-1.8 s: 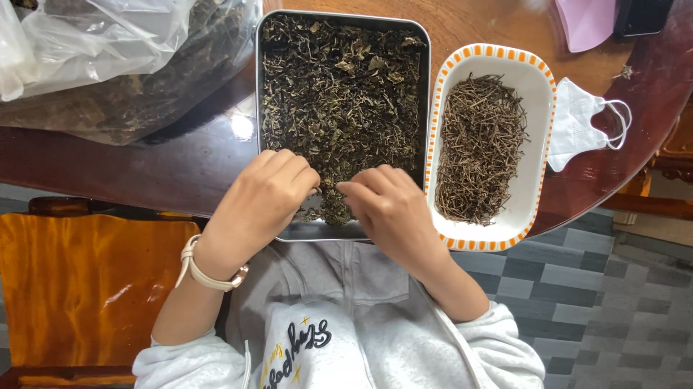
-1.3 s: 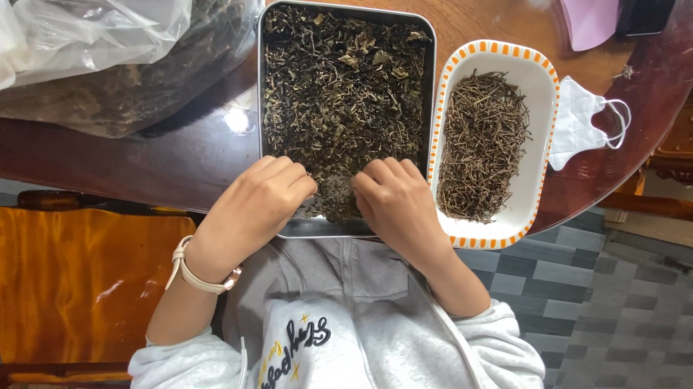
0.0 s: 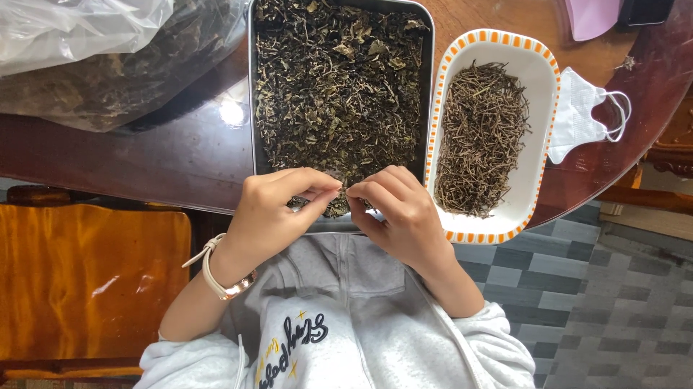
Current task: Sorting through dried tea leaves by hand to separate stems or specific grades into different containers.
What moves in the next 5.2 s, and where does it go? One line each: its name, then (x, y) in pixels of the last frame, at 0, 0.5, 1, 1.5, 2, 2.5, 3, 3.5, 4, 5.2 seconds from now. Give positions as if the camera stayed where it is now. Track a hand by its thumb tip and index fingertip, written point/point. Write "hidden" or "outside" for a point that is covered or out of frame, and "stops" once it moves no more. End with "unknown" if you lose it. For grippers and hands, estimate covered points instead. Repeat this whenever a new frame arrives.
small dried tea stem: (344, 190) (345, 197) (329, 197) (345, 205) hidden hidden hidden hidden hidden hidden
left hand: (331, 191)/(339, 189) (334, 199)/(340, 199) (327, 193)/(311, 203) (341, 201)/(332, 190) (300, 194)/(295, 205) (303, 192)/(301, 194) (307, 199)/(307, 193) (307, 194)/(306, 190) (307, 198)/(308, 193) (304, 184)/(311, 197)
right hand: (349, 192)/(348, 198) (351, 195)/(348, 201) (367, 183)/(361, 176) (352, 200)/(352, 201) (483, 159)/(489, 156) (437, 175)/(442, 166) (415, 181)/(417, 173) (379, 185)/(377, 178) (367, 180)/(367, 173) (380, 168)/(368, 161)

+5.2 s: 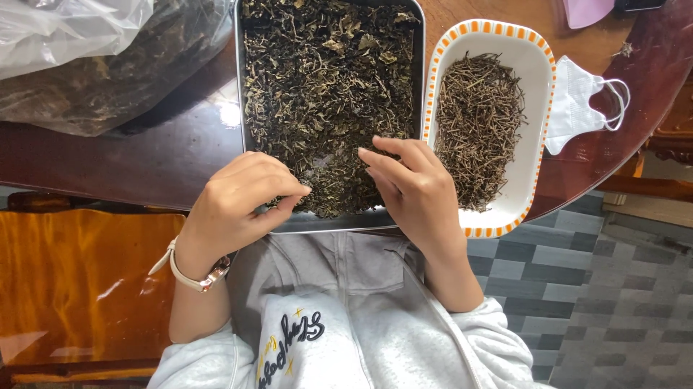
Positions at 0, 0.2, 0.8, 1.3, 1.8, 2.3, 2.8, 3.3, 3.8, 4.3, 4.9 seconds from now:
thin dried tea stem: hidden hidden hidden hidden (340, 201) (315, 183) (310, 178) (309, 179) (323, 196) (340, 205) (415, 218)
left hand: (296, 184)/(303, 197) (291, 177)/(304, 186) (298, 181)/(295, 196) (302, 183)/(301, 198) (333, 196)/(331, 205) (307, 181)/(307, 187) (301, 175)/(302, 179) (300, 176)/(302, 182) (315, 192)/(316, 198) (331, 201)/(337, 212) (329, 193)/(335, 197)
right hand: (373, 166)/(361, 159) (347, 167)/(339, 168) (363, 160)/(363, 165) (365, 171)/(355, 178) (348, 200)/(344, 210) (334, 179)/(333, 181) (332, 170)/(340, 179) (346, 169)/(339, 171) (353, 202)/(348, 203) (348, 201)/(344, 207) (392, 198)/(388, 201)

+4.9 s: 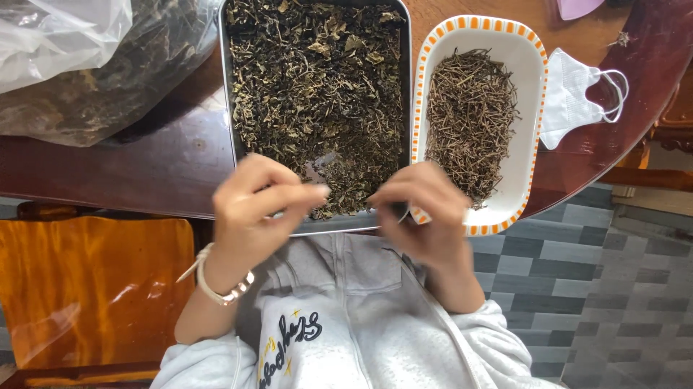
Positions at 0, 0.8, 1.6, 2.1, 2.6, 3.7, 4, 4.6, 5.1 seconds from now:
left hand: (317, 192)/(322, 196) (297, 187)/(289, 195) (297, 193)/(296, 199) (307, 198)/(304, 205) (313, 198)/(308, 188) (286, 180)/(295, 184) (289, 179)/(296, 186) (282, 172)/(288, 176) (280, 173)/(283, 176)
right hand: (381, 196)/(377, 199) (345, 180)/(340, 185) (344, 169)/(351, 182) (339, 196)/(336, 207) (341, 191)/(335, 202) (334, 166)/(338, 171) (349, 164)/(345, 165) (346, 166)/(344, 172) (346, 167)/(342, 172)

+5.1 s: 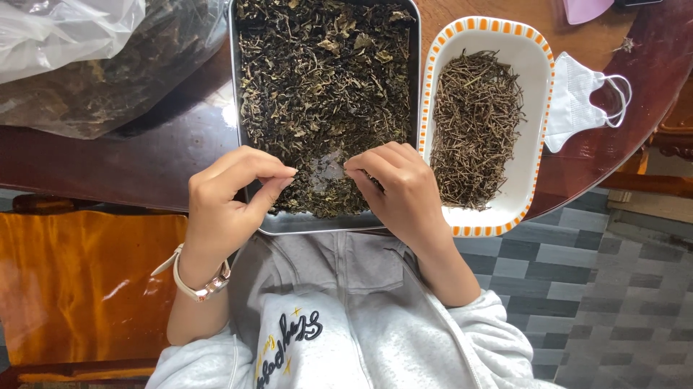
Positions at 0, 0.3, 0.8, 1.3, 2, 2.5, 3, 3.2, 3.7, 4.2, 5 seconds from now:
left hand: (288, 171)/(291, 174) (288, 172)/(288, 160) (294, 178)/(301, 181) (298, 180)/(304, 182) (321, 210)/(309, 206) (318, 196)/(318, 192) (311, 166)/(335, 105) (310, 164)/(338, 127) (306, 192)/(327, 182) (303, 167)/(310, 156) (307, 172)/(299, 171)
right hand: (353, 166)/(349, 171) (356, 164)/(351, 169) (358, 172)/(353, 179) (357, 177)/(348, 185) (338, 204)/(334, 215) (370, 194)/(365, 200) (476, 143)/(481, 135) (459, 147)/(466, 138) (425, 167)/(427, 157) (357, 188)/(356, 190) (366, 193)/(362, 190)

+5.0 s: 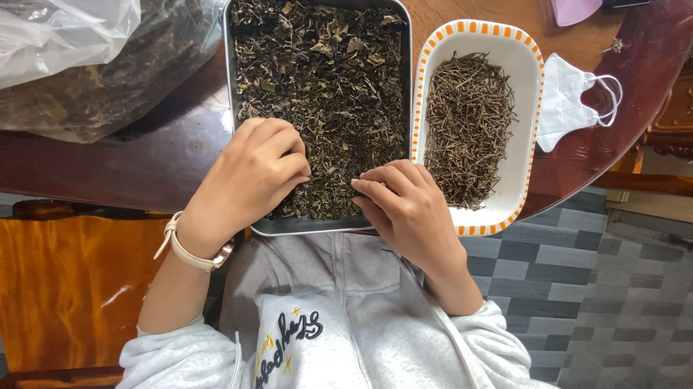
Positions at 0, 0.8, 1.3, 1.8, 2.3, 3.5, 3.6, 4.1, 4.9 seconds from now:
small dried tea sprig: hidden hidden hidden (314, 186) (299, 179) (300, 176) (301, 178) (312, 181) (346, 188)
left hand: (303, 174)/(296, 172) (296, 172)/(288, 174) (296, 174)/(291, 178) (307, 182)/(301, 187) (294, 174)/(290, 179) (293, 173)/(294, 179) (294, 176)/(296, 182) (304, 177)/(306, 182) (342, 184)/(337, 189)
right hand: (361, 194)/(357, 190) (320, 172)/(321, 180) (339, 173)/(334, 177) (317, 187)/(319, 186) (328, 176)/(326, 180) (337, 179)/(330, 182) (342, 177)/(334, 180) (342, 177)/(337, 178) (355, 185)/(347, 194)

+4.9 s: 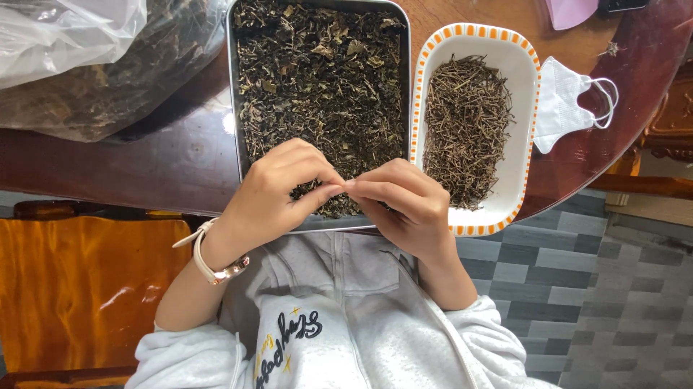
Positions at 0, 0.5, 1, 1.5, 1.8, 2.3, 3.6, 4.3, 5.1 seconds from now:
left hand: (341, 183)/(336, 189) (319, 166)/(314, 163) (311, 167)/(302, 168) (311, 172)/(303, 174) (307, 167)/(299, 170) (318, 175)/(306, 174) (310, 182)/(302, 179) (304, 182)/(296, 183) (328, 166)/(336, 174)
right hand: (354, 185)/(347, 193) (443, 153)/(434, 153) (463, 150)/(469, 138) (446, 155)/(447, 146) (445, 156)/(447, 149) (414, 172)/(413, 166) (365, 183)/(362, 186) (441, 164)/(445, 147) (396, 190)/(393, 176)

